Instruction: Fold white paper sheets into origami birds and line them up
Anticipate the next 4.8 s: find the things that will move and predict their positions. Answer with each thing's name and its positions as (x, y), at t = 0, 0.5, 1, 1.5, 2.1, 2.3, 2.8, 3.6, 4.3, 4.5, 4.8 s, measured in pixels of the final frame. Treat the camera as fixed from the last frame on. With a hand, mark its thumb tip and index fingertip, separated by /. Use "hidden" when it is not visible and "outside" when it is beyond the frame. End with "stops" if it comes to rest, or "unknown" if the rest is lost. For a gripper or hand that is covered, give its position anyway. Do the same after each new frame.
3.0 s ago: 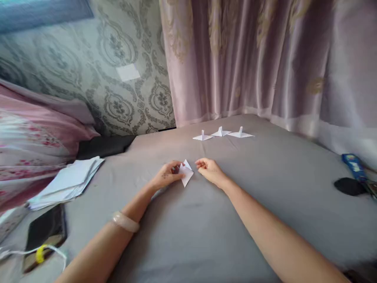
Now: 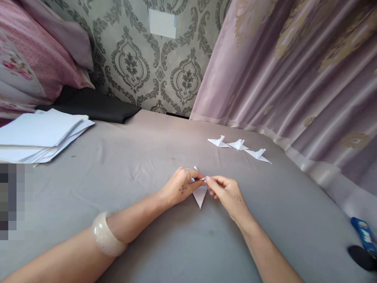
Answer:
white origami bird: (200, 190) (200, 191) (200, 190) (201, 191) (200, 188) (197, 183) (196, 175) (194, 177) (196, 189) stops
left hand: (204, 181)/(206, 186) (205, 182)/(207, 186) (204, 180)/(207, 185) (205, 182)/(207, 187) (204, 178)/(205, 183) (201, 174)/(201, 177) (190, 177)/(190, 172) (182, 169)/(187, 161) (200, 183)/(197, 184) stops
right hand: (206, 177)/(204, 185) (207, 179)/(205, 185) (205, 178)/(206, 185) (206, 180)/(210, 188) (213, 178)/(214, 185) (211, 178)/(210, 184) (207, 189)/(202, 190) (202, 180)/(199, 184) (202, 187)/(203, 186) (203, 185)/(205, 183) (203, 184)/(204, 183)

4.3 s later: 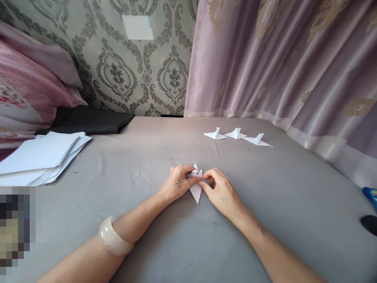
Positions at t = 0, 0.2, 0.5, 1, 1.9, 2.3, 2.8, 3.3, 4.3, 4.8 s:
white origami bird: (196, 184) (196, 185) (197, 184) (196, 185) (195, 186) (195, 187) (195, 185) (178, 155) (194, 136) (196, 136)
left hand: (199, 178)/(197, 179) (198, 178)/(198, 179) (198, 177)/(198, 179) (197, 177)/(198, 179) (202, 178)/(204, 179) (203, 178)/(205, 181) (201, 175)/(201, 179) (179, 143)/(179, 149) (192, 142)/(190, 138) (197, 138)/(192, 137)
right hand: (202, 181)/(203, 181) (202, 179)/(204, 177) (202, 178)/(203, 177) (199, 178)/(200, 179) (205, 174)/(203, 178) stops

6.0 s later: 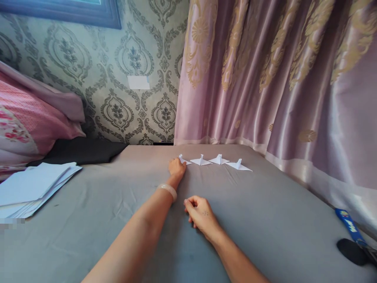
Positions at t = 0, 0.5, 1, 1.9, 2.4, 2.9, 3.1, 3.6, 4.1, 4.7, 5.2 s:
white square paper sheet: (31, 183) (31, 183) (31, 183) (31, 183) (15, 182) outside outside (162, 171) (178, 185) (179, 189) (177, 202)
left hand: (183, 162)/(180, 160) (179, 157)/(175, 156) (142, 160)/(141, 159) (38, 177)/(33, 174) unknown

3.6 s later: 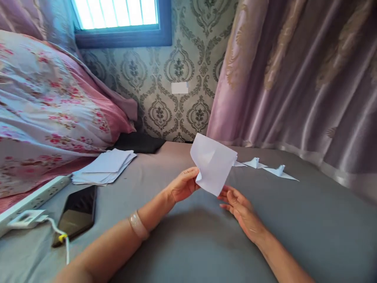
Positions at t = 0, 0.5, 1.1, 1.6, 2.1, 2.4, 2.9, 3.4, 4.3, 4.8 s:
white square paper sheet: (213, 163) (221, 179) (222, 183) (216, 196) stops
left hand: (201, 171)/(204, 171) (208, 183)/(211, 181) (208, 185)/(212, 183) (200, 203)/(207, 204) (203, 191)/(197, 204) (203, 194)/(195, 201) (201, 192)/(193, 202) (201, 191)/(193, 201) stops
right hand: (228, 190)/(220, 187) (226, 191)/(223, 194) (236, 192)/(245, 174) (236, 213)/(224, 208) (231, 197)/(239, 213) (231, 200)/(238, 211) stops

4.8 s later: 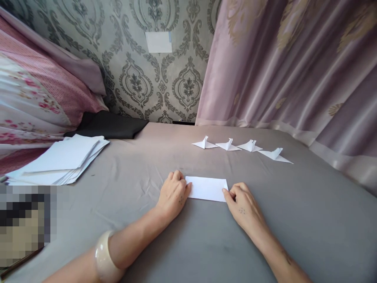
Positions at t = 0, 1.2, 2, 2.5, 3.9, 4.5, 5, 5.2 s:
white square paper sheet: (207, 189) (207, 189) (207, 189) (207, 186) (221, 219) (208, 202) (206, 196) (202, 201)
left hand: (190, 183)/(184, 193) (188, 195)/(192, 186) (175, 192)/(187, 181) (192, 187)/(188, 189) (197, 208)/(200, 211) (179, 189)/(195, 185) (184, 188)/(196, 169) (183, 197)/(196, 202)
right hand: (225, 189)/(232, 201) (202, 215)/(197, 197) (237, 210)/(236, 222) (225, 196)/(228, 191) (231, 211)/(218, 213) (236, 212)/(221, 216) (236, 202)/(226, 202) (233, 208)/(219, 206)

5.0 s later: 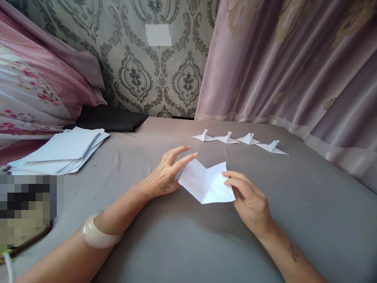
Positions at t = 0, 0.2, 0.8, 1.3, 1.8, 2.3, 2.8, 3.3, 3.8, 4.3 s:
left hand: (185, 175)/(197, 156) (184, 184)/(197, 188) (191, 182)/(183, 188) (186, 173)/(179, 184) (185, 173)/(180, 184) (185, 172)/(180, 183) (185, 172)/(179, 183) (185, 172)/(179, 181) (189, 176)/(190, 179) (188, 183)/(188, 175)
right hand: (235, 187)/(225, 186) (232, 193)/(219, 191) (222, 186)/(218, 193) (219, 180)/(225, 193) (219, 180)/(228, 193) (219, 179)/(228, 193) (219, 179)/(228, 192) (220, 180)/(216, 172) (216, 192)/(205, 187) (205, 204)/(194, 186)

